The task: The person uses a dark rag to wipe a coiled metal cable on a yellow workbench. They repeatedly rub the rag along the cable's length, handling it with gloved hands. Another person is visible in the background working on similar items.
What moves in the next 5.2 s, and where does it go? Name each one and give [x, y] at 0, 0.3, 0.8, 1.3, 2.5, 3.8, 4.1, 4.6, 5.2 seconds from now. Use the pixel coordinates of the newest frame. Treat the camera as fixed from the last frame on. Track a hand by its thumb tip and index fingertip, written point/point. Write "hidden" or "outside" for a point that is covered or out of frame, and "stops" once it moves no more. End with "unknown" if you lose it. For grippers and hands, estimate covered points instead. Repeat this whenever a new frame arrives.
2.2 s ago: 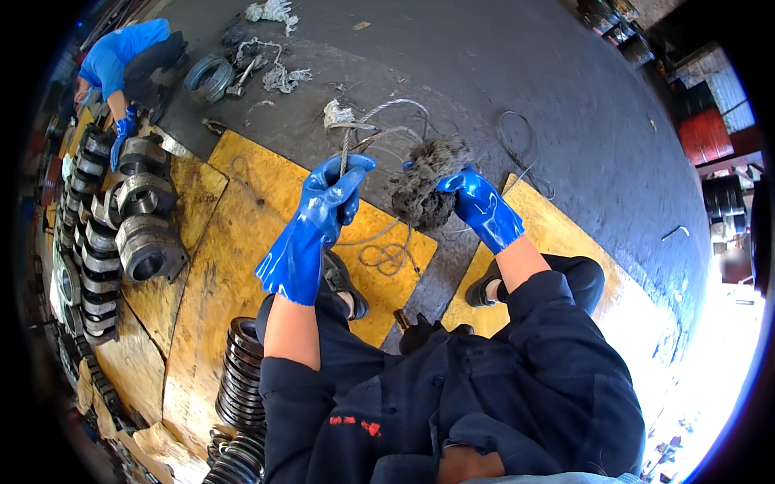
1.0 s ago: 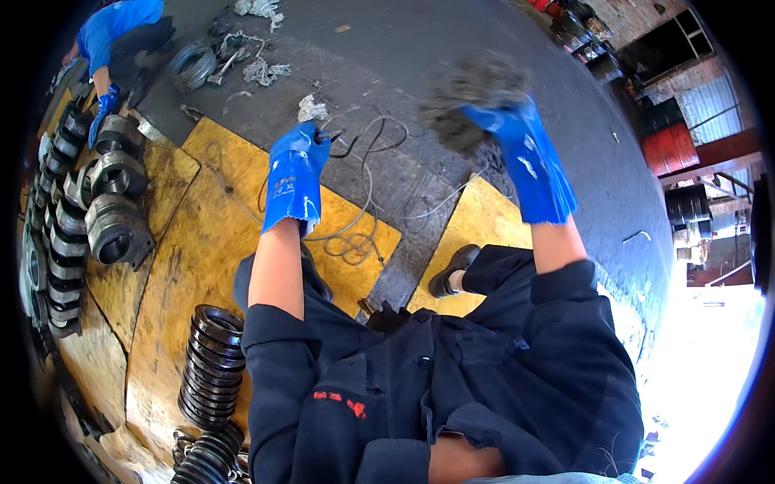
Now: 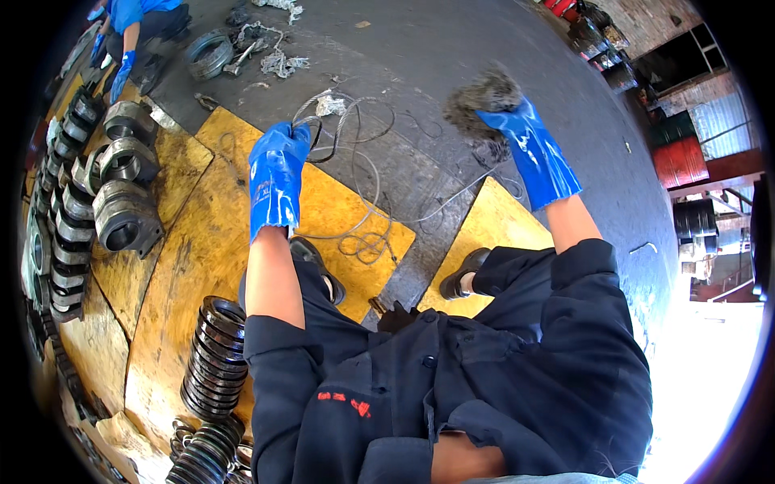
dark greasy rag: [480, 103] [351, 141] [454, 130] [391, 137] [435, 141] [353, 178] [398, 161] [396, 147] [414, 120]
coiled steel cable: [349, 133] [376, 189] [355, 102] [370, 93] [376, 120] [345, 96] [354, 101] [370, 113] [382, 182]
left hand: [307, 124]/[296, 137] [333, 121]/[319, 131] [314, 106]/[318, 123] [332, 105]/[337, 124] [353, 125]/[348, 142] [318, 115]/[328, 122] [334, 109]/[346, 121] [333, 122]/[340, 127] [345, 150]/[336, 155]
right hand: [477, 112]/[480, 96] [379, 118]/[369, 106] [460, 134]/[457, 124] [410, 124]/[398, 124] [482, 138]/[466, 129] [383, 177]/[374, 155] [413, 161]/[416, 141] [410, 143]/[392, 135] [425, 149]/[417, 118]

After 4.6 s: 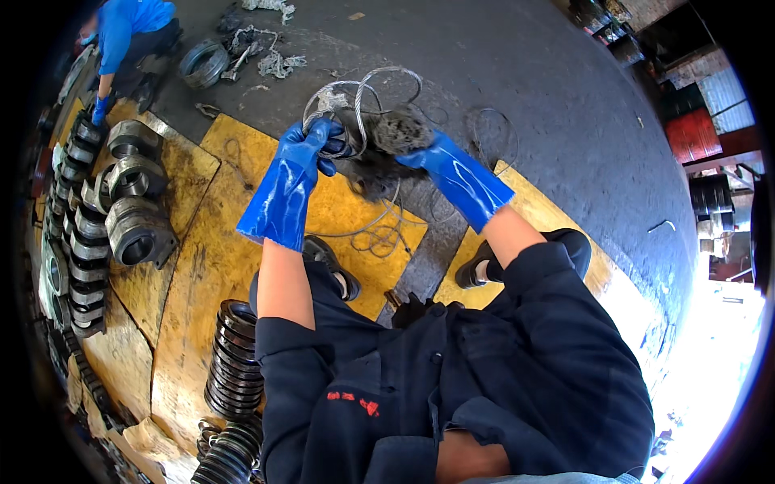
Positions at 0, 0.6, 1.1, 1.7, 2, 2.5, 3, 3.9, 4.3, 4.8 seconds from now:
dark greasy rag: [390, 140] [404, 112] [376, 145] [375, 145] [427, 132] [518, 153] [479, 35] [363, 96] [393, 103] [449, 132]
coiled steel cable: [358, 109] [379, 177] [369, 193] [325, 167] [331, 171] [361, 132] [353, 120] [364, 188] [338, 166] [324, 143]
left hand: [322, 124]/[330, 127] [338, 149]/[330, 155] [350, 156]/[343, 148] [285, 168]/[287, 176] [259, 167]/[268, 177] [250, 156]/[260, 156] [310, 142]/[288, 125] [337, 101]/[348, 114] [289, 108]/[306, 121] [204, 150]/[234, 156]
right hand: [404, 135]/[385, 129] [418, 141]/[408, 109] [379, 161]/[372, 146] [382, 152]/[378, 137] [435, 139]/[435, 123] [526, 159]/[527, 147] [494, 34]/[498, 22] [377, 79]/[367, 67] [399, 90]/[407, 79] [459, 122]/[466, 113]

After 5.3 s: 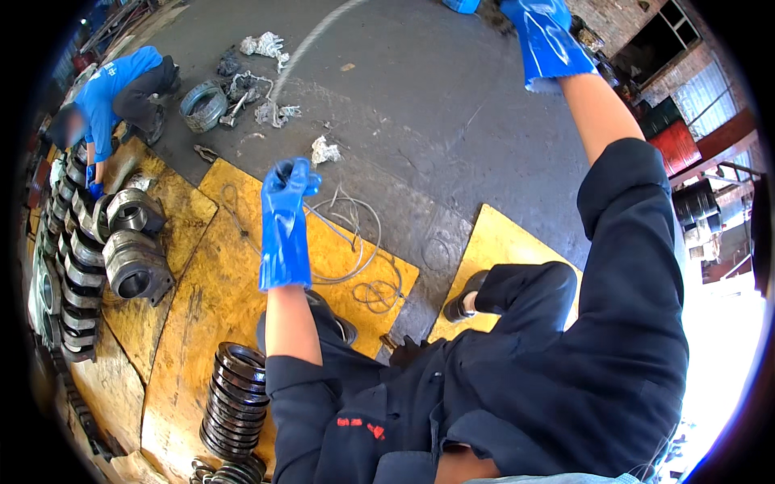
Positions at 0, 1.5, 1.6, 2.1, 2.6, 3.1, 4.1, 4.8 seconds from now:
dark greasy rag: [496, 15] [347, 230] [341, 226] [367, 224] [427, 205] [418, 181] [422, 169] [393, 175]
coiled steel cable: [345, 212] [377, 190] [378, 188] [327, 221] [334, 219] [331, 208] [356, 226] [313, 212]
left hand: [296, 163]/[295, 163] [349, 160]/[360, 165] [336, 159]/[352, 166] [262, 161]/[283, 164] [216, 172]/[230, 167] [246, 179]/[249, 180] [348, 188]/[342, 190] [362, 212]/[350, 195]
right hand: outside [358, 241]/[357, 229] [353, 239]/[349, 225] [387, 219]/[381, 216] [437, 206]/[436, 200] [437, 197]/[433, 171] [446, 151]/[441, 144] [383, 184]/[371, 181]

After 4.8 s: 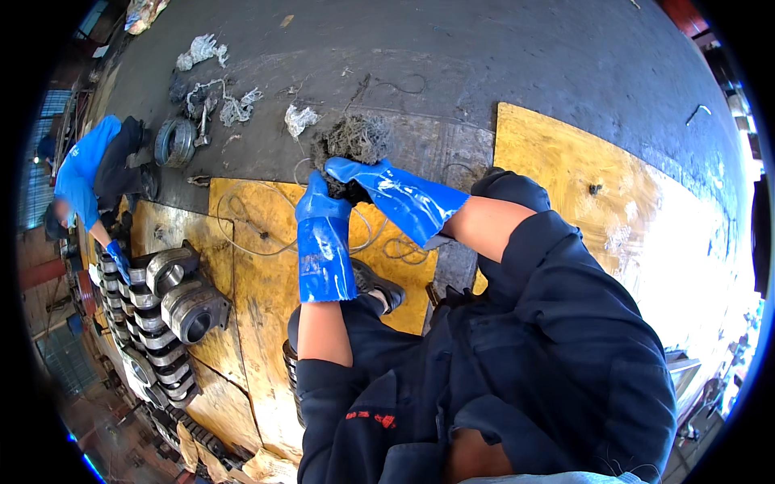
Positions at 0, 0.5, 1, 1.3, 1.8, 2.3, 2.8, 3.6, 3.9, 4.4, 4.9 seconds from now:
dark greasy rag: [351, 145] [371, 120] [437, 73] [398, 73] [362, 96] [361, 122] [418, 73] [385, 85] [378, 93] [381, 97] [414, 58]
coiled steel cable: [288, 224] [361, 183] [374, 199] [338, 190] [296, 185] [255, 211] [304, 191] [346, 152] [365, 214] [399, 225] [379, 160]
left hand: [345, 191]/[327, 176] [372, 206]/[363, 198] [346, 244]/[341, 234] [328, 210]/[311, 190] [349, 156]/[356, 148] [295, 164]/[304, 161] [269, 166]/[283, 159] [344, 165]/[347, 156] [316, 161]/[318, 156] [385, 130]/[379, 124] [311, 152]/[312, 148]
right hand: [341, 166]/[332, 163] [387, 121]/[366, 118] [441, 88]/[430, 69] [399, 57]/[390, 53] [347, 104]/[342, 93] [376, 97]/[365, 84] [414, 62]/[402, 48] [375, 81]/[360, 75] [373, 124]/[363, 120] [417, 134]/[407, 122] [428, 96]/[423, 82]

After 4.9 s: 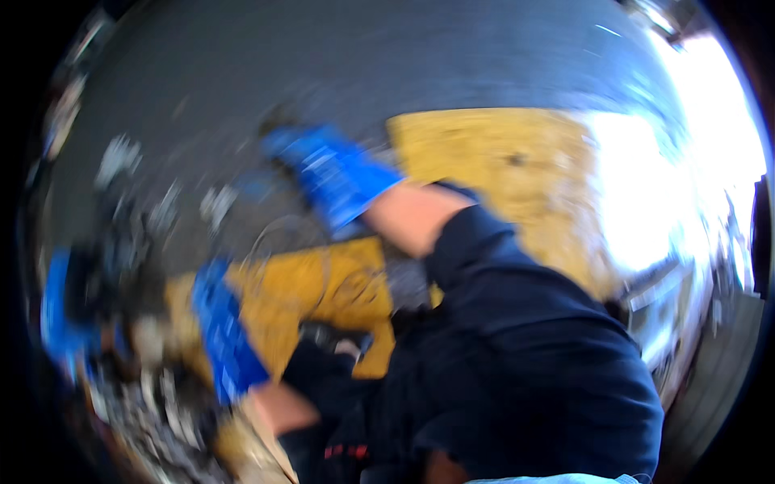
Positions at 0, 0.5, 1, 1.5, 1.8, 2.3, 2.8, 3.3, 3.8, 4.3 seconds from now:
dark greasy rag: [283, 131] [269, 183] [270, 241] [273, 229] [294, 181] [317, 142] [232, 221] [246, 195] [260, 162] [277, 159]
coiled steel cable: [291, 236] [266, 252] [271, 277] [272, 266] [262, 266] [245, 273] [258, 266] [250, 247] [270, 253] [271, 210]
left hand: [234, 249]/[234, 243] [261, 262]/[266, 259] [261, 267]/[266, 265] [262, 276]/[268, 274] [243, 300]/[248, 291] [204, 286]/[210, 274] [227, 278]/[233, 259] [245, 263]/[250, 256] [262, 273]/[273, 274] [256, 230]/[221, 212]
right hand: [307, 164]/[302, 147] [279, 193]/[273, 163] [288, 246]/[256, 226] [287, 222]/[264, 215] [316, 177]/[299, 161] [324, 128]/[321, 123] [233, 194]/[221, 198] [254, 147]/[236, 162] [260, 131]/[254, 134] [278, 120]/[265, 126]

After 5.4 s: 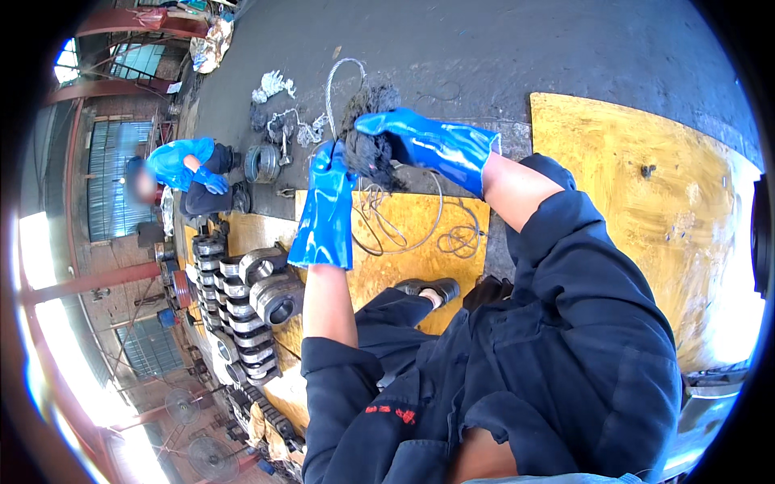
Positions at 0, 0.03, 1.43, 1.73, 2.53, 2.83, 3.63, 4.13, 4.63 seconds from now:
dark greasy rag: [369, 139] [365, 145] [347, 180] [346, 187] [377, 144] [373, 158] [387, 100] [353, 139] [370, 104]
coiled steel cable: [369, 206] [366, 210] [375, 227] [377, 228] [378, 212] [375, 218] [358, 206] [377, 209] [365, 207]
left hand: [338, 143]/[341, 142] [336, 148]/[339, 148] [369, 195]/[369, 199] [360, 201]/[354, 206] [358, 177]/[363, 179] [366, 175]/[367, 163] [336, 194]/[342, 194] [359, 181]/[365, 183] [351, 197]/[357, 197]
right hand: [365, 128]/[353, 133] [360, 132]/[350, 134] [364, 175]/[356, 164] [365, 167]/[368, 164] [376, 133]/[367, 142] [368, 139]/[359, 144] [373, 108]/[370, 95] [365, 154]/[360, 142] [374, 119]/[374, 105]

